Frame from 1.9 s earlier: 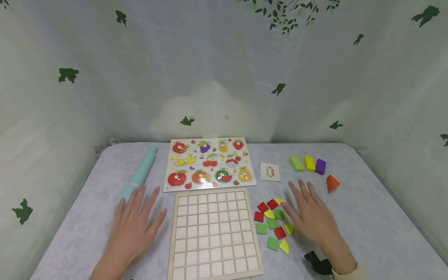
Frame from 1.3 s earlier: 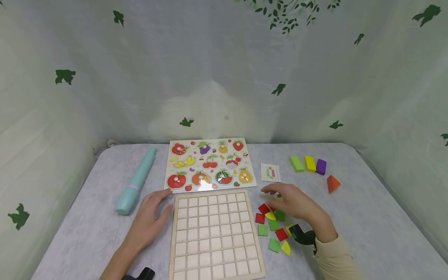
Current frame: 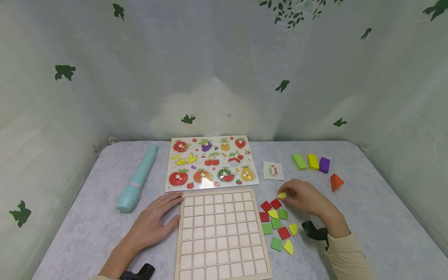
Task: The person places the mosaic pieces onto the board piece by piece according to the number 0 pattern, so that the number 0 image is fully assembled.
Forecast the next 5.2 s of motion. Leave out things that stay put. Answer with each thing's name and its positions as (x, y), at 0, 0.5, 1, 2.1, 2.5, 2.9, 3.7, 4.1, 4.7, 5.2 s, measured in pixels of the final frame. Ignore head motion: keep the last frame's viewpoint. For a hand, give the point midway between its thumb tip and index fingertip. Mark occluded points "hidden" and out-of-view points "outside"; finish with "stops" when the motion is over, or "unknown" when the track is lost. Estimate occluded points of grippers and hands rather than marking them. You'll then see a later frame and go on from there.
yellow quarter-circle mosaic piece: (282, 195) (254, 194) (224, 200) (210, 209) stops
red square mosaic piece: (276, 204) (276, 204) (276, 204) (276, 204) (276, 204) (276, 204) (274, 203) (272, 198) (260, 196) (235, 203)
right hand: (273, 198) (246, 196) (216, 203) (216, 207) (242, 194) (258, 195) (266, 203) (263, 200) (250, 197) (226, 204)

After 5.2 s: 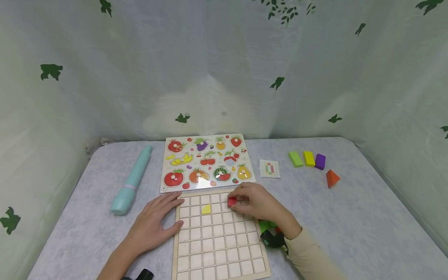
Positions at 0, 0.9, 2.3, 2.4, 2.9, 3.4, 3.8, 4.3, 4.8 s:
red square mosaic piece: (232, 202) (216, 208) stops
yellow quarter-circle mosaic piece: (270, 212) (270, 212) (270, 206) (271, 203) (271, 198) (262, 197) (243, 201) (228, 207) (225, 208)
right hand: (223, 203) (209, 209) (265, 207) (265, 203) (263, 202) (254, 201) (237, 204) (222, 208) (220, 210)

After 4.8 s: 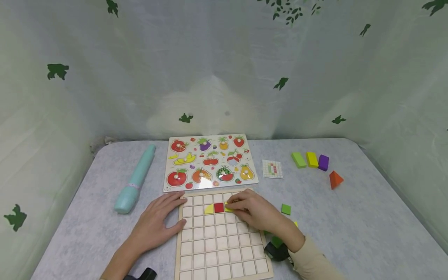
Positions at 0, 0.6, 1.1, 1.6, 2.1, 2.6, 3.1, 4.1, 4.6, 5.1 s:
red square mosaic piece: (264, 204) (264, 204) (264, 204) (266, 204) (263, 203) (250, 209) (233, 217) stops
right hand: (223, 210) (233, 207) (249, 206) (259, 206) (256, 204) (242, 211) (227, 218) (250, 203) (256, 211) (256, 212)

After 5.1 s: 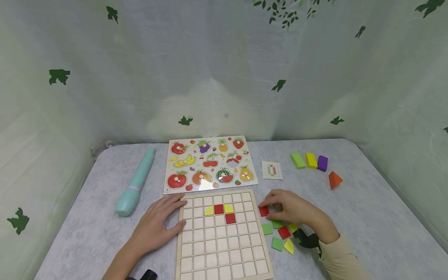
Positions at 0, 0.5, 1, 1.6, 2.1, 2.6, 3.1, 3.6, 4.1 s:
red square mosaic piece: (264, 211) (260, 210) (241, 222) (231, 231) stops
red square mosaic piece: (284, 233) (284, 233) (284, 233) (284, 233) (284, 233) (284, 233) (284, 232) (280, 231) (253, 234)
right hand: (256, 213) (251, 212) (233, 224) (225, 234) (228, 229) (255, 221) (274, 232) (271, 234) (244, 237)

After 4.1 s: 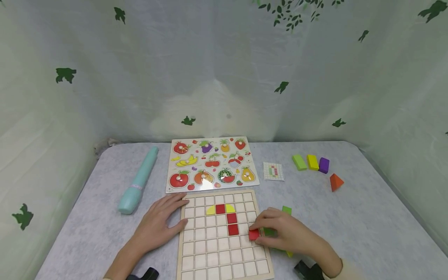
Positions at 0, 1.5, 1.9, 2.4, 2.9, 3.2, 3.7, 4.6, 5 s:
red square mosaic piece: (254, 234) (234, 242) stops
yellow quarter-circle mosaic piece: (295, 228) (295, 228) (295, 228) (295, 228) (296, 230) (291, 229) (264, 233) (237, 254) (236, 255)
right hand: (245, 237) (228, 244) (246, 235) (276, 230) (286, 233) (279, 232) (253, 236) (226, 257) (230, 253)

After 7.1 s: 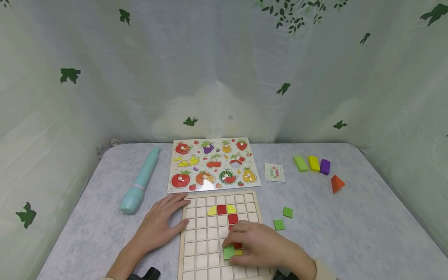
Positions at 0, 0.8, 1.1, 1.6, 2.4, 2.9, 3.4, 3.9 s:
yellow quarter-circle mosaic piece: (291, 251) (291, 251) (291, 251) (291, 251) (293, 240) (294, 244) (282, 239) (247, 241)
right hand: (219, 255) (222, 255) (236, 242) (269, 247) (280, 243) (285, 246) (271, 242) (238, 243)

